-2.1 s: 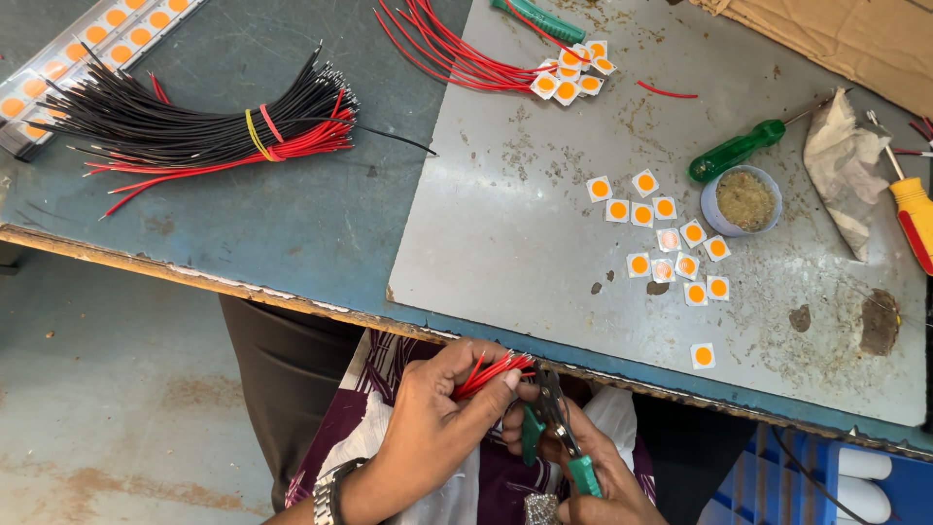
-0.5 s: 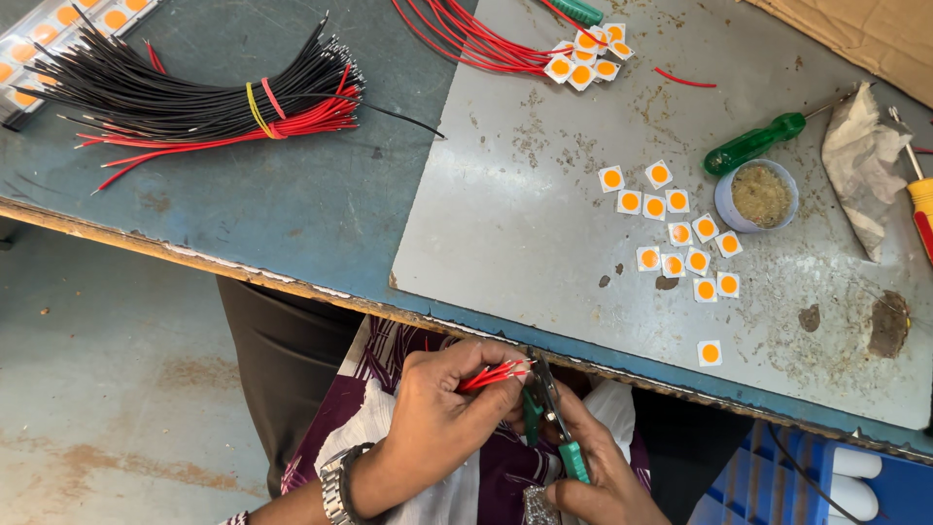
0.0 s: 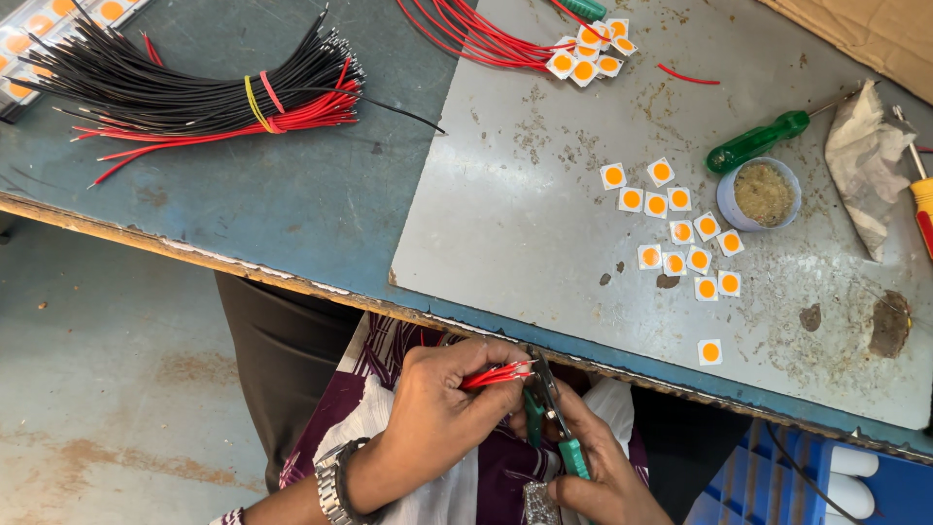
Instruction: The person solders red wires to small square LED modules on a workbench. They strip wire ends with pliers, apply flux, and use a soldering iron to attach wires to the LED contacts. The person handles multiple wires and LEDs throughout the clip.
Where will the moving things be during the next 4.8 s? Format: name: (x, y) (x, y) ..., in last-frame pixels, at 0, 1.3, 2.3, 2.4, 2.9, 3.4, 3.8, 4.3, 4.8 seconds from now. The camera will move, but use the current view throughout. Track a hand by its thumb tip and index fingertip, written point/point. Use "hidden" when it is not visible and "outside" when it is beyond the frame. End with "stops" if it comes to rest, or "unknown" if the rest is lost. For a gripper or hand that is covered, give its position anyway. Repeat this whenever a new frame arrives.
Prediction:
small bunch of red wires: (493, 376) (502, 366) (494, 383) (494, 383) (497, 383) (497, 382) (491, 377) (489, 350) (489, 362)
left hand: (515, 379)/(525, 365) (518, 370)/(521, 354) (527, 377)/(528, 365) (528, 375)/(527, 364) (531, 367)/(529, 357) (532, 365)/(531, 355) (528, 363)/(531, 360) (501, 352)/(506, 337) (509, 367)/(512, 367)
right hand: (566, 495)/(530, 378) (568, 488)/(523, 386) (565, 491)/(541, 377) (565, 490)/(539, 374) (556, 488)/(530, 371) (553, 483)/(533, 365) (546, 472)/(526, 370) (559, 450)/(527, 374) (547, 447)/(515, 379)

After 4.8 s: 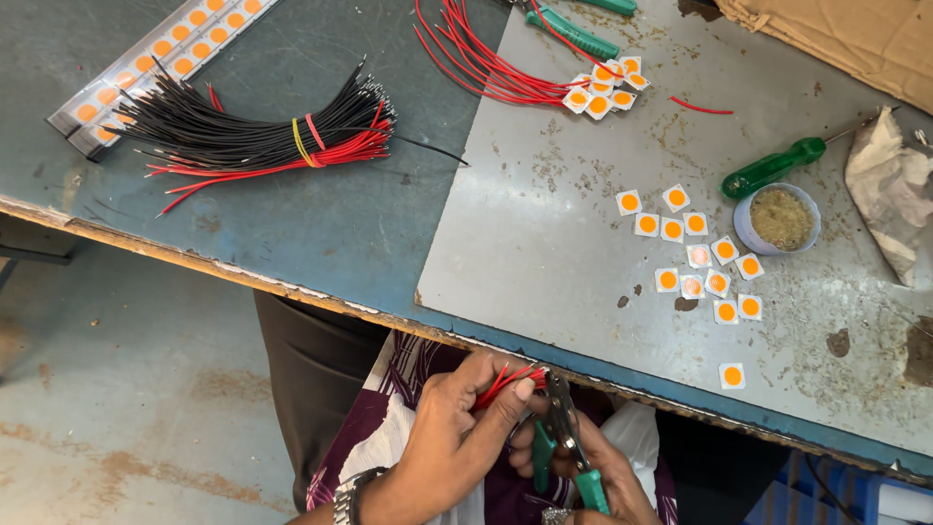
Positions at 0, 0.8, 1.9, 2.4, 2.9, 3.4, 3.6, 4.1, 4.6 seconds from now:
green-handled wire stripper pliers: (567, 439) (565, 435) (566, 446) (561, 444) (559, 444) (557, 446) (567, 445) (578, 455) (568, 443)
left hand: (527, 389)/(530, 388) (530, 389)/(530, 394) (526, 396)/(530, 414) (525, 399)/(533, 414) (528, 400)/(540, 414) (526, 398)/(538, 409) (526, 396)/(538, 407) (531, 397)/(535, 392) (532, 392)/(532, 378)
right hand: (566, 471)/(535, 402) (574, 513)/(536, 399) (588, 524)/(538, 416) (581, 518)/(544, 408) (577, 513)/(540, 409) (562, 506)/(539, 416) (571, 508)/(543, 405) outside/(548, 413) (579, 524)/(536, 406)

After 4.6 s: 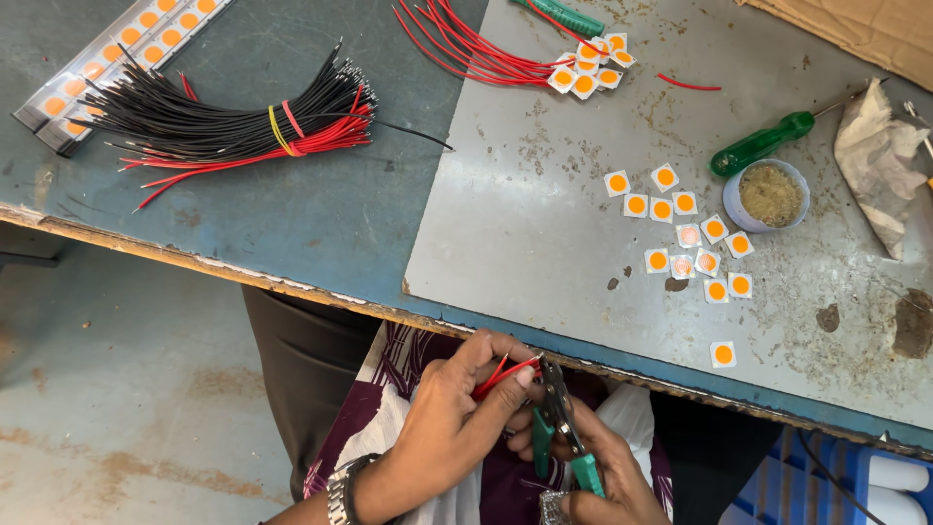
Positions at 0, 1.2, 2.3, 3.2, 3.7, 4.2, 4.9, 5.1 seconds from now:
small bunch of red wires: (500, 376) (498, 390) (486, 371) (502, 365) (496, 367) (491, 405) (494, 416) (495, 418)
green-handled wire stripper pliers: (563, 426) (560, 428) (550, 425) (558, 418) (599, 412) (578, 438) (565, 453) (561, 450)
left hand: (525, 377)/(525, 363) (524, 392)/(529, 380) (517, 378)/(520, 387) (519, 367)/(524, 366) (507, 367)/(515, 367) (504, 411)/(503, 396) (515, 411)/(514, 393) (518, 409)/(518, 392)
right hand: (575, 504)/(531, 391) (578, 505)/(538, 392) (568, 495)/(520, 400) (566, 482)/(533, 379) (590, 480)/(573, 379) (577, 509)/(547, 400) (559, 482)/(533, 413) (571, 510)/(535, 409)

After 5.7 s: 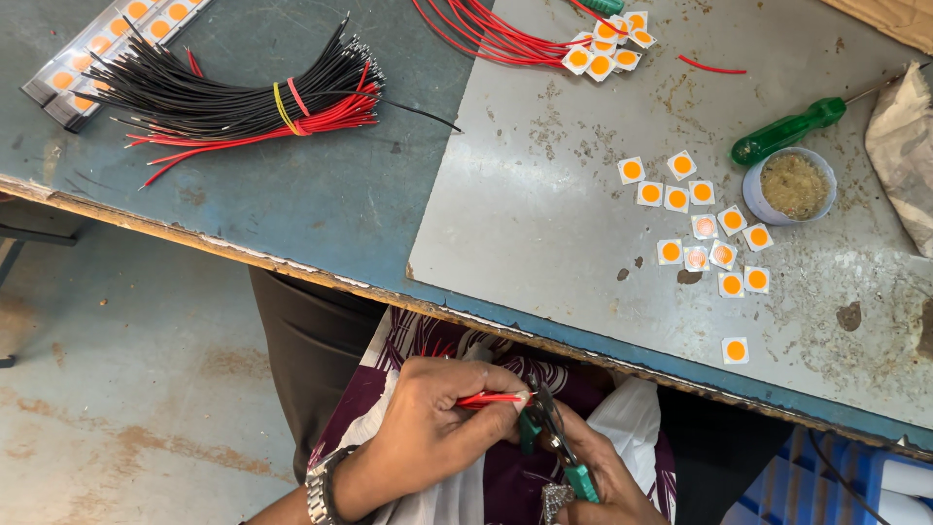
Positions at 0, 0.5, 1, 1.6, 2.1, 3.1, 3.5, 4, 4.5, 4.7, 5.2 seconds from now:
small bunch of red wires: (488, 398) (485, 393) (484, 392) (485, 355) (483, 335) (609, 401) (623, 373) (611, 362) (618, 377) (617, 385) (606, 386)
green-handled wire stripper pliers: (555, 439) (553, 439) (569, 442) (637, 63) outside outside stops
left hand: (516, 408)/(521, 394) (513, 401)/(519, 409) (513, 403)/(518, 403) (458, 351)/(473, 381) (467, 342)/(489, 368) (605, 416)/(601, 413) (609, 395)/(619, 382) (592, 385)/(596, 393) (609, 394)/(605, 389) (614, 411)/(616, 399) (594, 404)/(590, 415)
right hand: (572, 503)/(537, 399) (580, 510)/(530, 394) (587, 499)/(532, 414) (655, 172)/(634, 46) (350, 8)/outside (601, 408)/(585, 383) (619, 375)/(596, 352) (607, 370)/(624, 330) (627, 372)/(642, 337) (618, 385)/(632, 340) (603, 395)/(587, 372)

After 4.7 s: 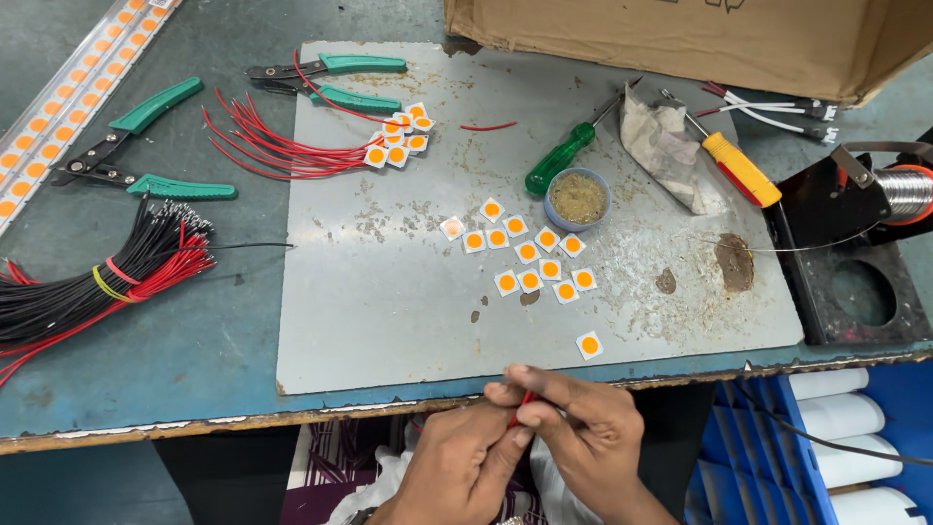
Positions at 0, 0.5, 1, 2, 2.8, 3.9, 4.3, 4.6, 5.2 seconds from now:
small bunch of red wires: (522, 405) (521, 409) (514, 403) (514, 411) (519, 420) (482, 481) (490, 478) (500, 469) (506, 464)
small blue flux cup: (577, 200) (577, 200) (577, 200) (577, 200) (577, 200) (546, 425) (520, 437) (524, 433) (523, 431)
left hand: (525, 431)/(528, 418) (511, 431)/(516, 442) (502, 424)/(518, 410) (510, 433)/(523, 435) (513, 436)/(512, 441) (460, 480)/(441, 524) (470, 474)/(452, 515) (482, 463)/(454, 502) (486, 458)/(463, 497)
right hand: (522, 405)/(521, 359) (521, 418)/(504, 401) (519, 414)/(503, 391) (518, 420)/(522, 377) (548, 405)/(557, 365) (543, 458)/(573, 380) (522, 473)/(583, 425) (525, 470)/(597, 419) (513, 475)/(597, 420)

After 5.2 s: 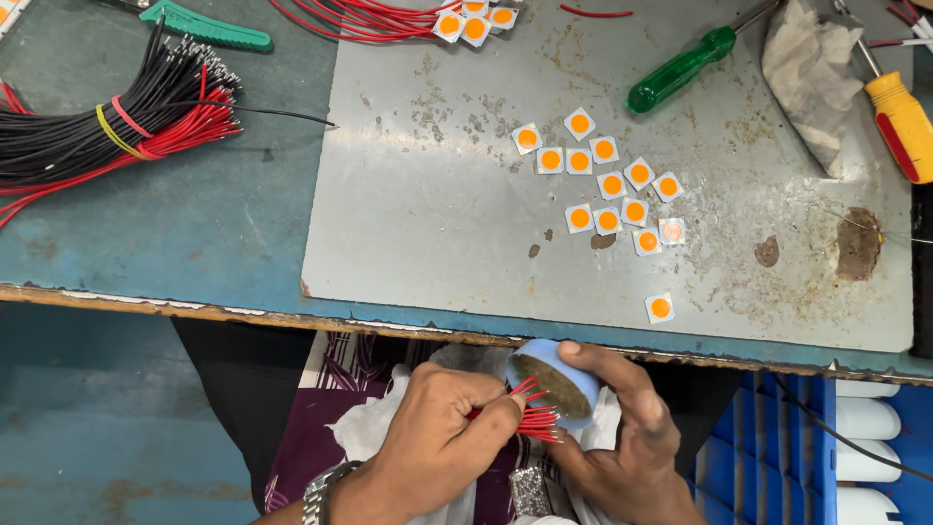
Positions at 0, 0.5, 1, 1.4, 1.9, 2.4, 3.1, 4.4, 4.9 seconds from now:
small bunch of red wires: (528, 413) (529, 411) (521, 409) (509, 407) (512, 401) (510, 403) (508, 398) (502, 384) (504, 395)
small blue flux cup: (554, 384) (552, 384) (571, 375) (558, 383) (559, 385) (560, 382) (559, 382) (575, 377) (563, 385)
left hand: (508, 402)/(477, 435) (510, 401)/(479, 432) (508, 399)/(468, 435) (509, 398)/(463, 428) (500, 395)/(460, 424) (496, 396)/(471, 420) (499, 394)/(485, 410) (495, 384)/(487, 403) (498, 394)/(478, 415)
right hand: (529, 421)/(651, 395) (530, 420)/(650, 406) (557, 410)/(675, 388) (538, 418)/(660, 398) (542, 418)/(659, 399) (547, 415)/(667, 391) (542, 417)/(666, 394) (559, 405)/(694, 391) (543, 417)/(678, 405)

